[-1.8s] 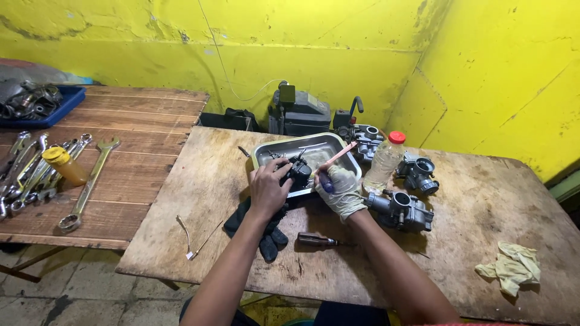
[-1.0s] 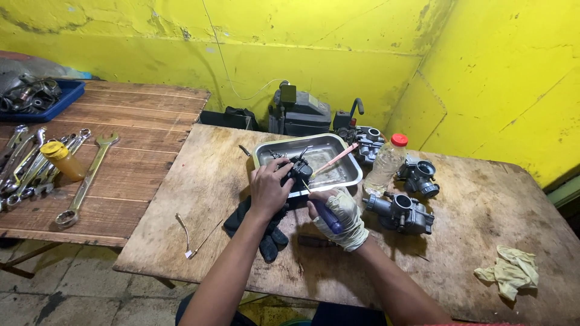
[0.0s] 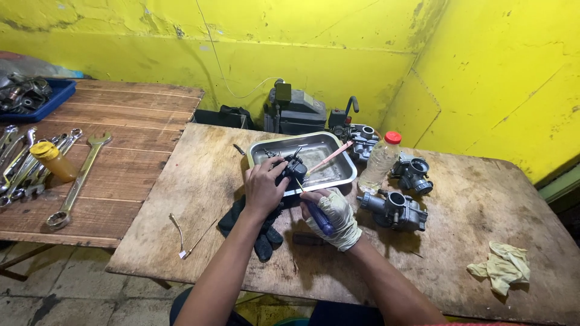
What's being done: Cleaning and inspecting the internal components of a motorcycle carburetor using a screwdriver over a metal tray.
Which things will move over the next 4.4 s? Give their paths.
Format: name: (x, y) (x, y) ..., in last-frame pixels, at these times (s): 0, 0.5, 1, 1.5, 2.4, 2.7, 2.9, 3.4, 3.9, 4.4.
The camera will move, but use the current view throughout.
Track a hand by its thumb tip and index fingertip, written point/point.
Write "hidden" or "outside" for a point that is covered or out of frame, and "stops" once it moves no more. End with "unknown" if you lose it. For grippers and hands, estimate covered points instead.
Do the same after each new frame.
blue-handled screwdriver: (314, 211) (316, 212) (321, 207) (320, 205) (323, 181) (322, 180) (336, 183) (324, 200) (323, 203) (319, 200)
left hand: (287, 180)/(285, 163) (287, 179)/(286, 163) (287, 180)/(286, 163) (287, 180)/(286, 164) (286, 179)/(287, 164) (282, 178)/(286, 162) (278, 177)/(287, 161) stops
right hand: (304, 204)/(303, 194) (305, 205)/(304, 195) (309, 197)/(311, 191) (308, 195)/(309, 188) (315, 180)/(317, 169) (313, 180)/(315, 169) (325, 181)/(328, 172) (315, 199)/(309, 189) (312, 200)/(305, 193) (309, 198)/(303, 189)

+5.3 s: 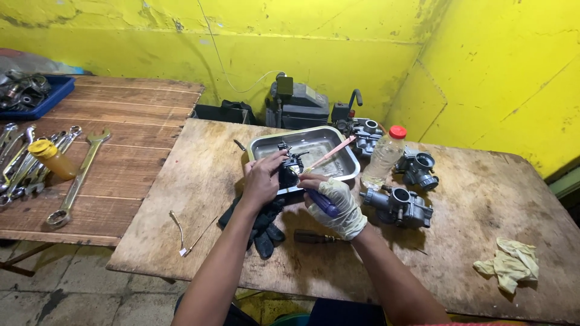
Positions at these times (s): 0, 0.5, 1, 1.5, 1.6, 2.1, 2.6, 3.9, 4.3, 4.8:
blue-handled screwdriver: (317, 198) (315, 199) (314, 199) (315, 201) (319, 201) (320, 200) (319, 197) (322, 197) (326, 190) (329, 184)
right hand: (306, 194)/(300, 184) (305, 195)/(298, 185) (305, 196)/(298, 185) (308, 199)/(300, 188) (310, 199)/(303, 189) (314, 200)/(307, 187) (311, 195)/(303, 183) (316, 198)/(310, 187) (314, 190)/(311, 178) (312, 181)/(314, 173)

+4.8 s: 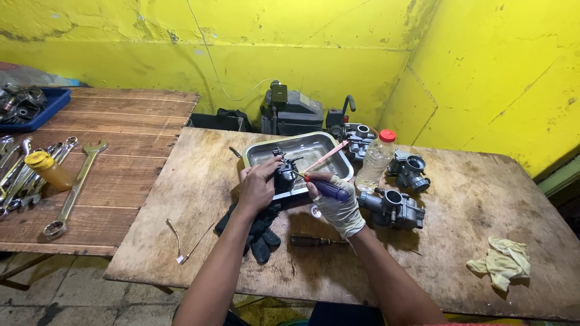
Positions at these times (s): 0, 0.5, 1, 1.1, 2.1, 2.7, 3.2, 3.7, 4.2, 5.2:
blue-handled screwdriver: (324, 187) (323, 190) (324, 191) (324, 192) (328, 187) (321, 186) (324, 194) (324, 193) (322, 192) (341, 183)
left hand: (280, 176)/(282, 163) (276, 176)/(281, 165) (280, 176)/(281, 164) (276, 176)/(281, 164) (275, 178)/(282, 164) (286, 187)/(278, 166) stops
right hand: (307, 185)/(308, 177) (308, 187)/(307, 180) (307, 188)/(307, 180) (307, 190)/(306, 182) (313, 185)/(313, 179) (311, 186)/(311, 176) (314, 193)/(310, 184) (314, 192)/(309, 184) (312, 191)/(307, 183) (330, 181)/(325, 171)

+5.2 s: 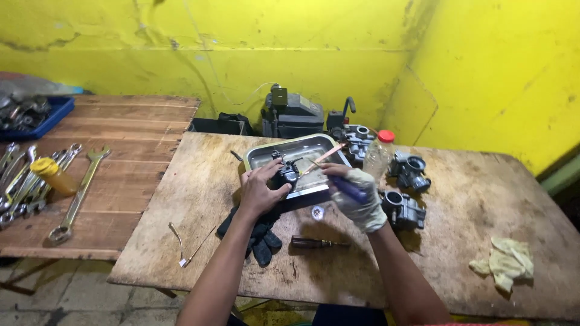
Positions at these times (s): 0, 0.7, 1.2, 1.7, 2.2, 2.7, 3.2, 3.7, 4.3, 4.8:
blue-handled screwdriver: (342, 184) (332, 185) (336, 184) (323, 179) (323, 185) (313, 180) (295, 182) stops
right hand: (331, 182)/(326, 172) (317, 187)/(315, 177) (322, 186)/(319, 177) (311, 179)/(313, 172) (312, 183)/(312, 175) (309, 181)/(305, 171) (308, 174)/(302, 173) (301, 174)/(297, 174) (301, 162)/(297, 155) (298, 150)/(302, 150)

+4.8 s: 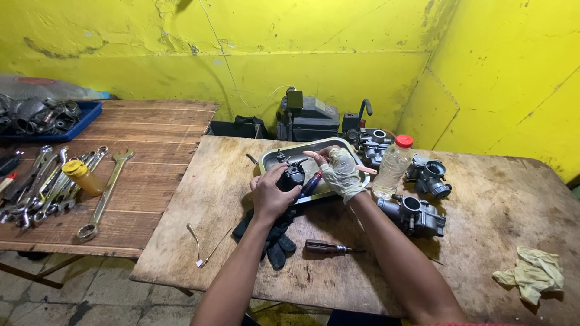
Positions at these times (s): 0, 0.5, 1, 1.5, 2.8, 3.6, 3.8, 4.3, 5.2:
pink toothbrush: (343, 162) (337, 172) (337, 177) (333, 178) (339, 180) (346, 184) (344, 181) (337, 176) (338, 170)
left hand: (300, 188)/(287, 167) (301, 188)/(288, 168) (301, 189)/(289, 166) (300, 189)/(288, 166) (296, 183)/(283, 165) (295, 180)/(280, 164) (294, 180)/(280, 164) (293, 177)/(280, 163) (291, 173)/(277, 160)
right hand: (312, 154)/(316, 155) (307, 169)/(315, 171) (310, 175)/(317, 177) (304, 175)/(311, 177) (312, 172)/(314, 173) (316, 180)/(319, 175) (317, 179)/(315, 173) (315, 184)/(308, 179) (323, 183)/(305, 167)

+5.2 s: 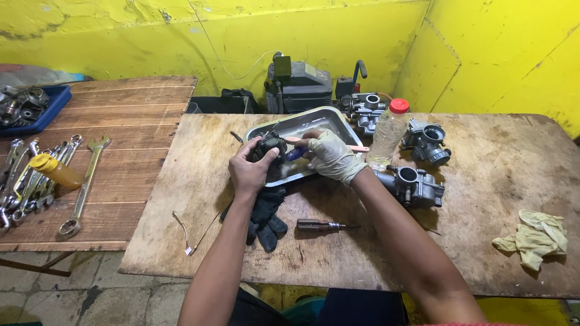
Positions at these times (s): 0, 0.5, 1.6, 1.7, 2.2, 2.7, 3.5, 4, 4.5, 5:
black carburetor: (268, 148) (268, 146) (269, 144) (270, 144) (277, 150) (282, 153) (280, 153) stops
blue-handled screwdriver: (295, 154) (305, 135) (320, 142) (321, 141) (324, 142) (325, 142) (327, 144) (326, 144) (326, 144) (322, 157)
left hand: (276, 151)/(261, 138) (274, 146)/(260, 136) (274, 143)/(262, 133) (275, 144)/(263, 133) (285, 160)/(273, 136) (291, 168)/(283, 144) (291, 168)/(282, 135) (288, 170)/(281, 138) (287, 167)/(271, 140) (287, 172)/(267, 143)
right hand: (312, 159)/(291, 144) (304, 141)/(303, 128) (314, 148)/(319, 138) (314, 148)/(319, 139) (316, 147)/(322, 138) (318, 147)/(324, 136) (320, 148)/(325, 138) (319, 148)/(325, 138) (316, 150)/(323, 140) (311, 159)/(319, 149)

